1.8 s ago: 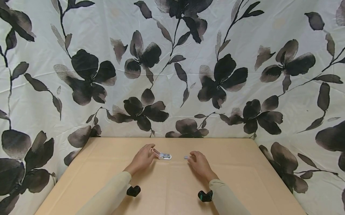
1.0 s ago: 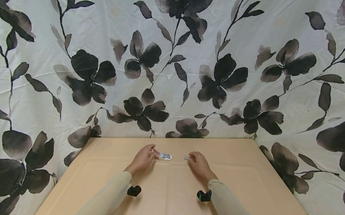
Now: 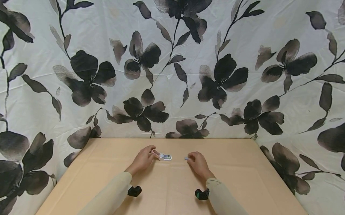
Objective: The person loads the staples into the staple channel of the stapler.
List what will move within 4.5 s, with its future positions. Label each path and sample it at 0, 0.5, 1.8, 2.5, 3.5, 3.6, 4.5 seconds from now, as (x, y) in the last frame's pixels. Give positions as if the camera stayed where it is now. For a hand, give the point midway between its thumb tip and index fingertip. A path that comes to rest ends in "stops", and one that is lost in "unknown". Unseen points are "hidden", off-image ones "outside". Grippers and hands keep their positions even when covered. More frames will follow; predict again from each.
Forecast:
strip of silver staples: (187, 158) (187, 158) (187, 158) (186, 158) (184, 157) (183, 157) (180, 157)
right hand: (187, 159) (186, 160) (185, 161) (185, 161) (182, 160) (182, 159) (179, 159)

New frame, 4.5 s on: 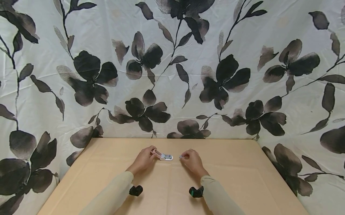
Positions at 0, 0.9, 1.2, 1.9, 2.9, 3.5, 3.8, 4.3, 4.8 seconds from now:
strip of silver staples: (182, 157) (178, 157) (177, 157) (175, 156) (173, 157) (172, 157) (170, 157) stops
right hand: (180, 159) (177, 159) (176, 159) (175, 158) (173, 159) (171, 159) stops

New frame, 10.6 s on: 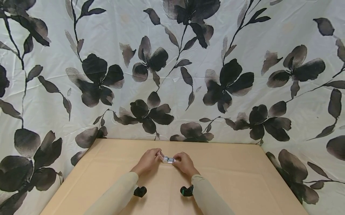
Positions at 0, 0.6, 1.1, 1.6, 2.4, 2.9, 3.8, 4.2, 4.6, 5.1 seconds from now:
left hand: (160, 156) (161, 155) (162, 156) (162, 156) (165, 154) (166, 155) (168, 156) stops

